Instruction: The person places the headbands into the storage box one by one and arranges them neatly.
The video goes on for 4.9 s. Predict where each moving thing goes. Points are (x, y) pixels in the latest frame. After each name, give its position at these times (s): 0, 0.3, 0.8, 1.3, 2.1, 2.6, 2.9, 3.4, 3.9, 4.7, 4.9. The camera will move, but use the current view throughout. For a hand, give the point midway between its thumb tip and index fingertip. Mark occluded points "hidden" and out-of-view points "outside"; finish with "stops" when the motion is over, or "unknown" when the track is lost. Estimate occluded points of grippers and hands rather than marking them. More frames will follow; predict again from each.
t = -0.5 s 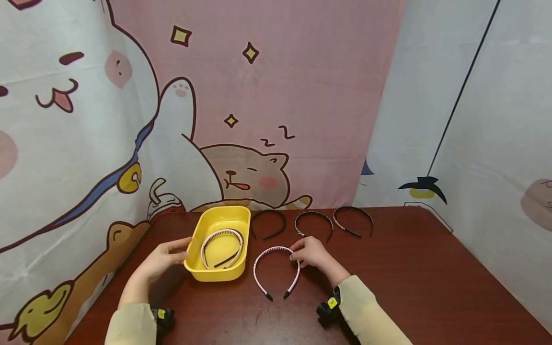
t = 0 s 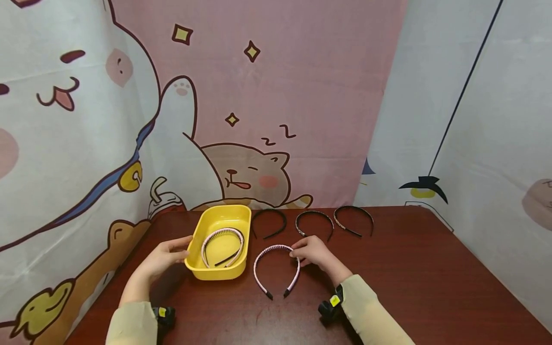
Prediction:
pink toothed headband: (277, 269) (276, 270) (279, 265) (280, 261) (277, 251) (273, 244) (271, 240) (264, 233) (259, 224) (249, 214) (245, 214)
right hand: (296, 254) (297, 253) (299, 249) (302, 244) (299, 236) (295, 229) (293, 224) (287, 218) (281, 210) (272, 199) (268, 199)

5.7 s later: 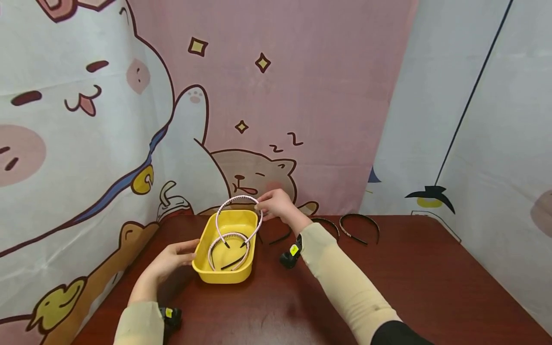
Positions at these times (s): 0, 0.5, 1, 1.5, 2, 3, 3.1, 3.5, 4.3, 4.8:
pink toothed headband: (239, 220) (236, 222) (232, 227) (231, 230) (229, 232) (228, 238) (227, 238) (227, 240) (228, 243) (229, 246)
right hand: (261, 206) (258, 208) (254, 212) (253, 216) (251, 218) (249, 224) (248, 224) (248, 226) (249, 229) (250, 231)

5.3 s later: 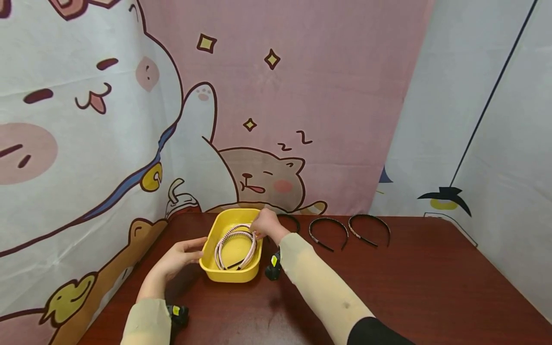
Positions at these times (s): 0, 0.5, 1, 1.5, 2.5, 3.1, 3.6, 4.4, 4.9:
right hand: (258, 230) (263, 223) (288, 213) (325, 206) (385, 207) (396, 216) (396, 219) (390, 222) (392, 226)

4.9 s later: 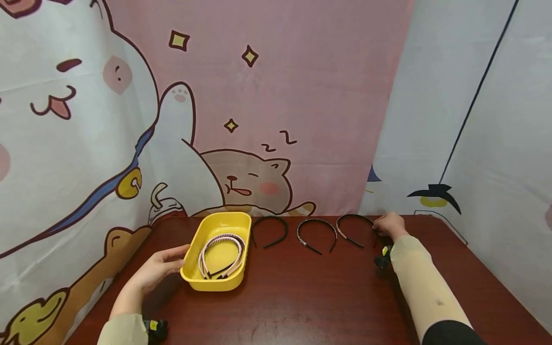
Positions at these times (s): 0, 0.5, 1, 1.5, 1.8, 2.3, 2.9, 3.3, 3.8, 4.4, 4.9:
thin black headband: (357, 230) (356, 232) (355, 233) (352, 233) (351, 233) (351, 233) (354, 233) (358, 230) (358, 224) (348, 222) (341, 217)
right hand: (382, 226) (382, 227) (382, 228) (376, 228) (375, 229) (375, 228) (378, 227) (381, 221) (383, 214) (373, 211) (365, 205)

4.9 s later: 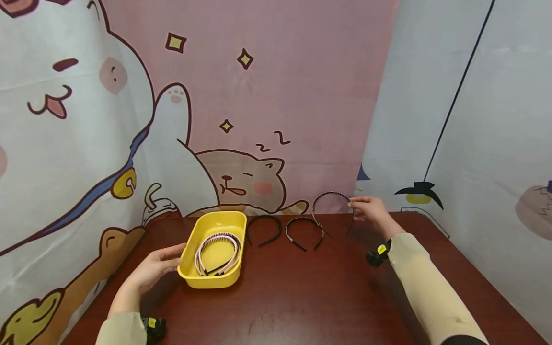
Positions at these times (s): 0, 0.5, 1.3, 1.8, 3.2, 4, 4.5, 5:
thin black headband: (333, 214) (324, 215) (314, 216) (306, 216) (278, 213) (260, 218) (251, 220) (242, 224)
right hand: (355, 202) (347, 204) (338, 205) (329, 205) (299, 203) (282, 206) (273, 208) (266, 210)

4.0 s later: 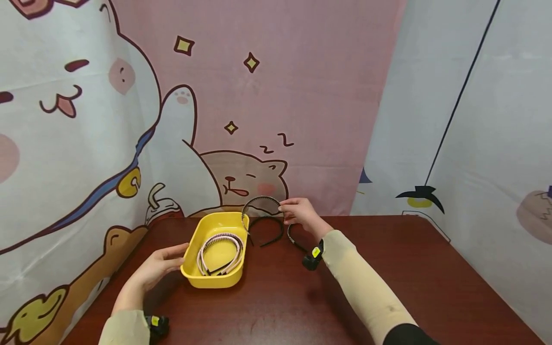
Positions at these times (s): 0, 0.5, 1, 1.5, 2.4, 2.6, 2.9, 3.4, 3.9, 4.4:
thin black headband: (263, 218) (254, 220) (245, 224) (240, 227) (230, 231) (228, 230) (225, 232) (223, 234) stops
right hand: (285, 207) (276, 209) (268, 211) (263, 214) (255, 217) (252, 218) (249, 220) (247, 223) stops

